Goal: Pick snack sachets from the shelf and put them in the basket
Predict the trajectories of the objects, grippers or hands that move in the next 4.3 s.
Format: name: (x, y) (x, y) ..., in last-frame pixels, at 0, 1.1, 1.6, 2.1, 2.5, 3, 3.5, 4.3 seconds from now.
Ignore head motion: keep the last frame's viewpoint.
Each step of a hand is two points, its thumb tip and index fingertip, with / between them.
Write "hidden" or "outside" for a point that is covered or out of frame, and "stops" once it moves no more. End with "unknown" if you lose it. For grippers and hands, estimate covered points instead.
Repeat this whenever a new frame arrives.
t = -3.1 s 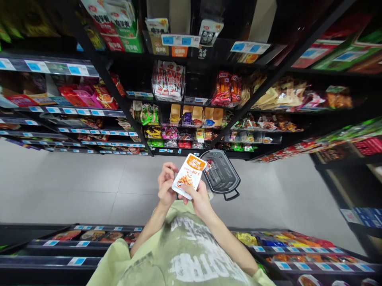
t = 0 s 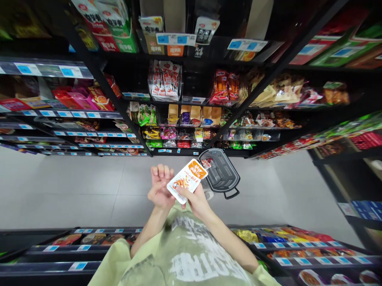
white and orange snack sachet: (187, 181) (184, 180) (184, 180) (185, 182) (185, 183) (185, 184) (191, 181) (202, 185)
left hand: (166, 183)/(157, 178) (167, 183)/(158, 180) (165, 181)/(157, 177) (165, 184)/(157, 181) (166, 184)/(157, 180) (166, 186)/(157, 182) (165, 186)/(156, 182) (204, 210)/(212, 210)
right hand: (176, 187)/(175, 184) (175, 183)/(174, 181) (173, 184)/(172, 183) (174, 186)/(173, 185) (174, 187)/(174, 187) (174, 189)/(173, 188) (179, 185)/(178, 186) (214, 168)/(195, 163)

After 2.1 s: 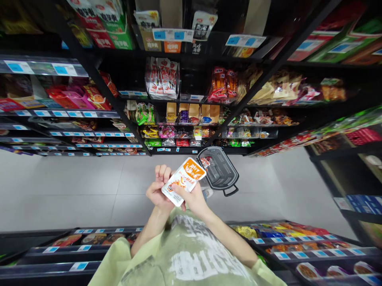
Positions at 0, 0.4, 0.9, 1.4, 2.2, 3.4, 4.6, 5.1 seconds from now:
white and orange snack sachet: (184, 181) (184, 182) (184, 183) (191, 180) (202, 184) (201, 179) (196, 171) (249, 172)
left hand: (164, 183)/(157, 180) (166, 184)/(157, 180) (165, 185)/(156, 181) (164, 185)/(155, 181) (204, 208)/(212, 208) (188, 187)/(184, 185) (190, 184)/(193, 180) (236, 177)/(234, 171)
right hand: (173, 185)/(173, 184) (173, 186)/(174, 186) (173, 188)/(173, 187) (179, 184)/(178, 185) (214, 166)/(194, 161) (211, 173)/(212, 167) (203, 169)/(202, 161) (260, 161)/(249, 156)

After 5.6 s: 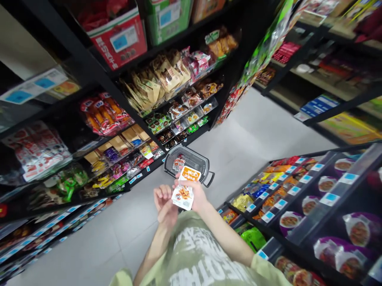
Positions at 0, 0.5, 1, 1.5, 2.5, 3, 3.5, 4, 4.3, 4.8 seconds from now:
white and orange snack sachet: (186, 188) (204, 177) (196, 177) (148, 189) (106, 194) (122, 190) (163, 188) (172, 196) (174, 194) (176, 195)
left hand: (173, 201)/(162, 200) (192, 190)/(177, 188) (184, 192)/(171, 190) (139, 207)/(130, 208) (105, 204)/(108, 199) (118, 189)/(122, 185) (106, 156)/(111, 152) (124, 153)/(122, 150) (124, 152)/(124, 148) (121, 151)/(123, 147)
right hand: (181, 183)/(182, 168) (199, 173)/(199, 157) (193, 170)/(190, 156) (146, 175)/(140, 171) (96, 187)/(97, 185) (124, 190)/(125, 191) (159, 187)/(160, 187) (168, 194)/(168, 196) (170, 192)/(169, 193) (172, 193)/(172, 193)

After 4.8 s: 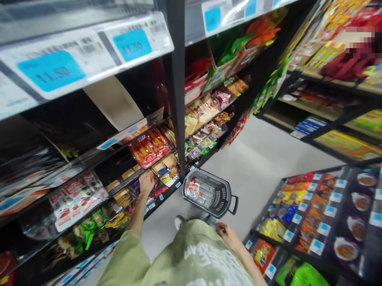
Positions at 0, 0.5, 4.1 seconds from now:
left hand: (152, 181)/(152, 176) (179, 225)/(182, 227) unknown

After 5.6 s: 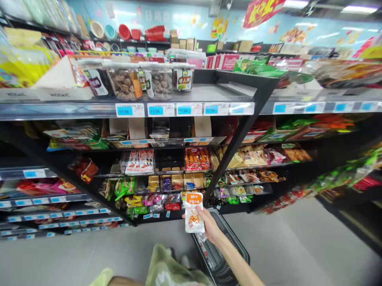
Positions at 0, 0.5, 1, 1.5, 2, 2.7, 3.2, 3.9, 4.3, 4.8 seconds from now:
white and orange snack sachet: (194, 212) (210, 201) (203, 210) (211, 208) (215, 205) (209, 212) (219, 212) (203, 218) (194, 219) (193, 220)
right hand: (197, 207)/(189, 208) (215, 195)/(204, 195) (211, 202)/(196, 202) (216, 201)/(205, 201) (220, 199)/(209, 198) (217, 204)/(202, 203) (227, 203)/(213, 204) (209, 208)/(195, 211) (201, 211)/(187, 212) (200, 210)/(186, 213)

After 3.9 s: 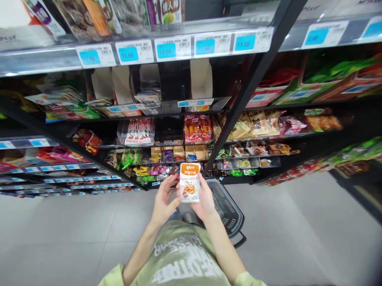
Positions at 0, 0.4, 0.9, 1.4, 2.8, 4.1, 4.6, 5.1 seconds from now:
white and orange snack sachet: (190, 183) (182, 184) (181, 184) (181, 185) (183, 188) (184, 186) (181, 185) (180, 186)
left hand: (181, 197)/(173, 177) (183, 192)/(175, 178) (178, 189)/(175, 179) (177, 193)/(175, 180) (179, 198)/(177, 190) (181, 194)/(178, 189) stops
right hand: (197, 173)/(182, 176) (188, 176)/(175, 177) (188, 175)/(173, 177) (187, 176)/(173, 179) (189, 180)/(176, 184) (190, 177)/(176, 182) stops

